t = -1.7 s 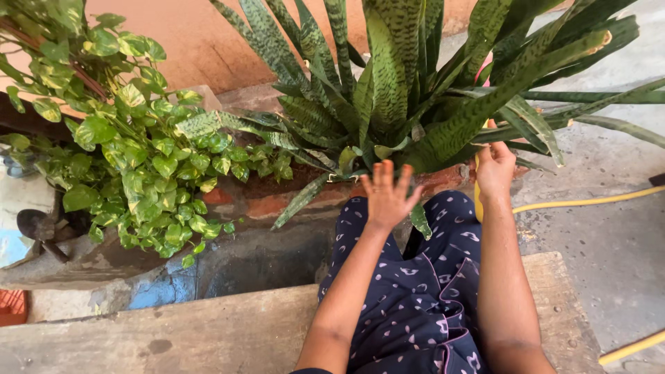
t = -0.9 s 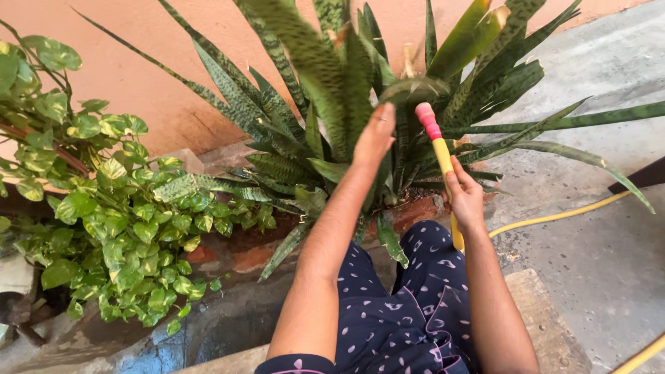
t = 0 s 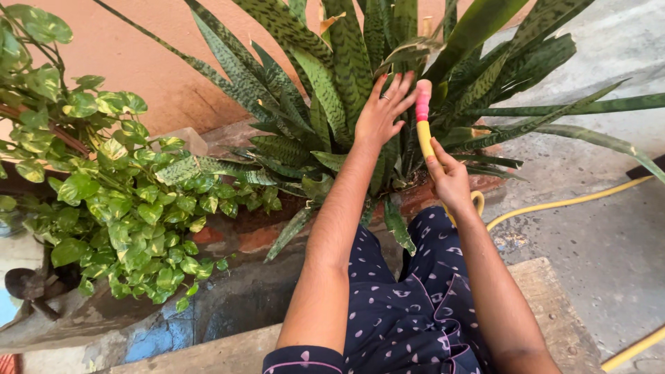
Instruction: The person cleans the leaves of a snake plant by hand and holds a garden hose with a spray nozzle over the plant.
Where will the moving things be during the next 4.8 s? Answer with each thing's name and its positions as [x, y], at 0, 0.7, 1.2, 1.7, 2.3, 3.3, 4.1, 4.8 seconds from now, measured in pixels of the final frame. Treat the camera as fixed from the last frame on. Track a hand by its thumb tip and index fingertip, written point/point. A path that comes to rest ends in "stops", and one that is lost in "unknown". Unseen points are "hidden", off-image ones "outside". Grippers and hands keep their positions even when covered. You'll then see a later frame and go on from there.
yellow garden hose with pink nozzle: [425, 137] [455, 144] [436, 152] [431, 155] [426, 164] [486, 156] [506, 162] [507, 170]
left hand: [402, 125]/[418, 85] [393, 114]/[390, 81] [396, 117]/[393, 80] [395, 118]/[395, 81] [398, 118]/[398, 81] [401, 122]/[399, 80] [406, 129]/[398, 81] [410, 125]/[399, 81]
right hand: [428, 158]/[432, 140] [452, 171]/[466, 151] [435, 182]/[449, 157] [432, 182]/[443, 159] [429, 185]/[437, 165] [480, 183]/[496, 165] [501, 190]/[515, 173] [499, 197]/[515, 182]

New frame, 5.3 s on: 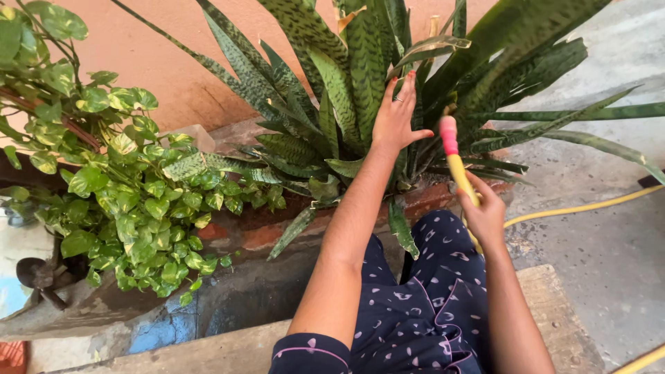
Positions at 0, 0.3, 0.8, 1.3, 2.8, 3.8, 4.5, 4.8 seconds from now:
yellow garden hose with pink nozzle: [457, 169] [439, 155] [458, 151] [457, 145] [482, 155] [530, 165] [482, 154] [471, 158]
left hand: [430, 137]/[410, 81] [425, 130]/[446, 93] [411, 119]/[427, 92] [413, 122]/[427, 90] [410, 119]/[426, 88] [412, 122]/[434, 90] stops
right hand: [459, 192]/[467, 174] [441, 177]/[448, 159] [461, 174]/[471, 156] [459, 165]/[469, 147] [477, 178]/[487, 163] [514, 186]/[530, 176] [479, 174]/[487, 162] [469, 176]/[478, 164]

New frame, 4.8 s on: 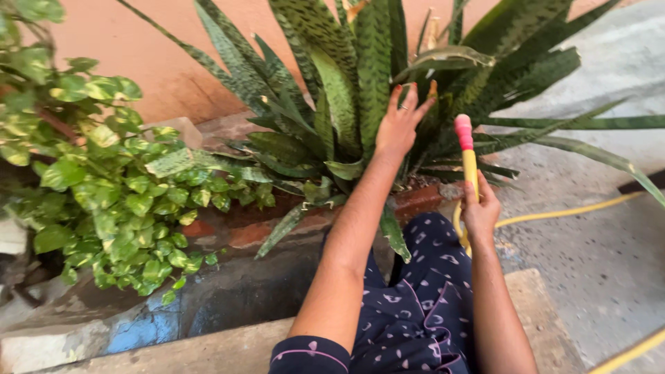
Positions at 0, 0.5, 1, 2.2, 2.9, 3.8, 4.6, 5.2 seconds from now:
yellow garden hose with pink nozzle: [470, 163] [465, 166] [482, 167] [467, 152] [486, 141] [520, 93] [515, 80] [509, 114]
left hand: [408, 122]/[433, 95] [409, 125]/[438, 103] [408, 127]/[437, 105] [407, 127]/[438, 106] [409, 128]/[439, 107] [412, 132]/[443, 110] [410, 137]/[438, 112] [424, 151]/[430, 118]
right hand: [468, 182]/[476, 170] [462, 183]/[471, 171] [476, 185]/[486, 173] [467, 163]/[474, 153] [486, 158]/[494, 146] [517, 108]/[527, 94] [515, 90]/[523, 79] [518, 77]/[523, 62]

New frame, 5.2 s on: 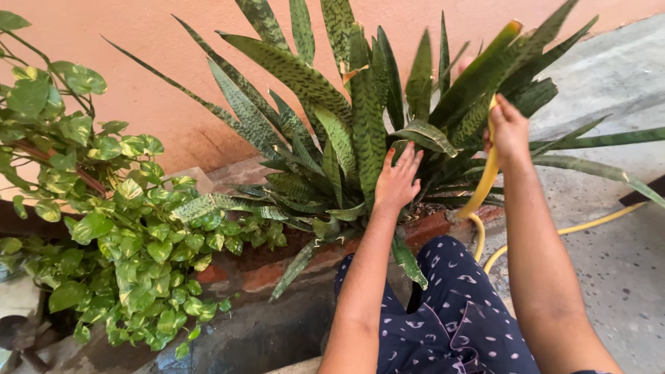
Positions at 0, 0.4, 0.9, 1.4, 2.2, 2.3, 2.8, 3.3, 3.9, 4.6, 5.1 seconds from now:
yellow garden hose with pink nozzle: [492, 140] [485, 134] [490, 170] [470, 186] [462, 191] [457, 190] [461, 191] [465, 190] [471, 190] [457, 188] [460, 190]
left hand: [418, 180]/[419, 150] [410, 178]/[414, 152] [412, 188]/[413, 164] [419, 221]/[422, 197] [420, 237]/[430, 214] [427, 229]/[439, 208] [439, 186]/[466, 167] [412, 153]/[430, 125] [409, 154]/[430, 126] [397, 154]/[415, 123] [397, 155]/[420, 127]
right hand: [494, 107]/[496, 94] [486, 145]/[493, 132] [495, 180]/[498, 169] [467, 192]/[476, 179] [457, 198]/[466, 184] [457, 201]/[464, 186] [457, 204]/[465, 189] [466, 206]/[472, 192] [471, 203]/[478, 189] [458, 205]/[466, 190] [459, 206]/[470, 191]

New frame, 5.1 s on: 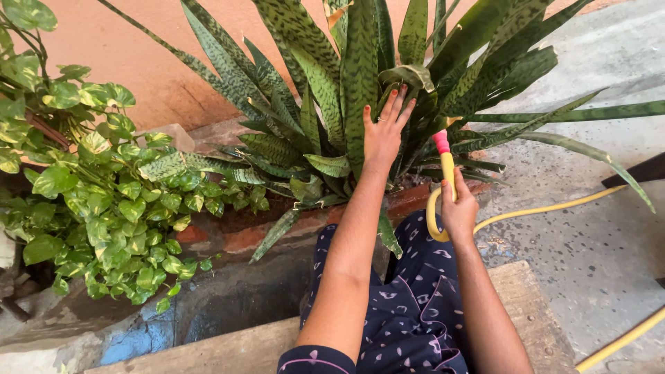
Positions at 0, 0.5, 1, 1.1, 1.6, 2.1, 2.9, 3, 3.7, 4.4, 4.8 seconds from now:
yellow garden hose with pink nozzle: [448, 166] [425, 161] [420, 164] [416, 158] [427, 159] [451, 151] [439, 165] [438, 165] [461, 141] [458, 109] [438, 124]
left hand: [387, 126]/[413, 97] [384, 129]/[409, 100] [378, 135]/[405, 105] [380, 138]/[404, 105] [381, 138]/[406, 106] [384, 141]/[409, 106] [388, 146]/[411, 108] [388, 147]/[410, 109] [388, 144]/[410, 107] [384, 141]/[407, 109] [383, 140]/[409, 114]
right hand: [445, 182]/[458, 168] [427, 180]/[435, 163] [421, 178]/[428, 162] [420, 177]/[427, 159] [430, 174]/[439, 159] [450, 170]/[464, 154] [440, 179]/[449, 166] [438, 177]/[447, 164] [456, 172]/[467, 159] [453, 118]/[458, 109] [439, 142]/[448, 125]

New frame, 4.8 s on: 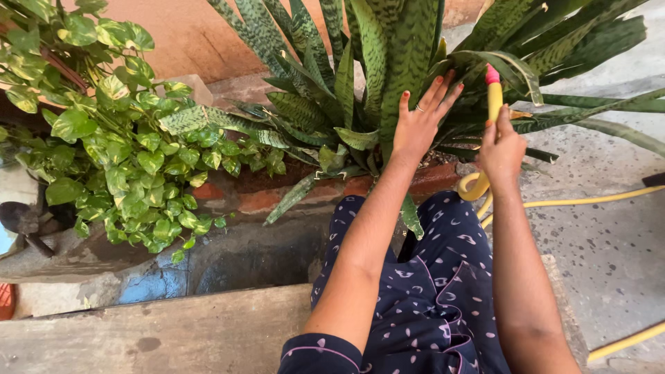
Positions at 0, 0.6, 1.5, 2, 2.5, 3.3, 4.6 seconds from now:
yellow garden hose with pink nozzle: [495, 101] [494, 118] [490, 123] [491, 124] [490, 125] [488, 126] [484, 131]
left hand: [424, 113]/[462, 87] [429, 113]/[467, 86] [428, 118]/[464, 90] [427, 122]/[464, 93] [427, 125]/[461, 95] [419, 129]/[458, 103] [375, 177]/[378, 175]
right hand: [492, 122]/[505, 103] [475, 164]/[488, 155] [474, 168]/[497, 148] [474, 171]/[498, 153] [473, 171]/[497, 153] [473, 171]/[496, 153] [468, 167]/[493, 150]

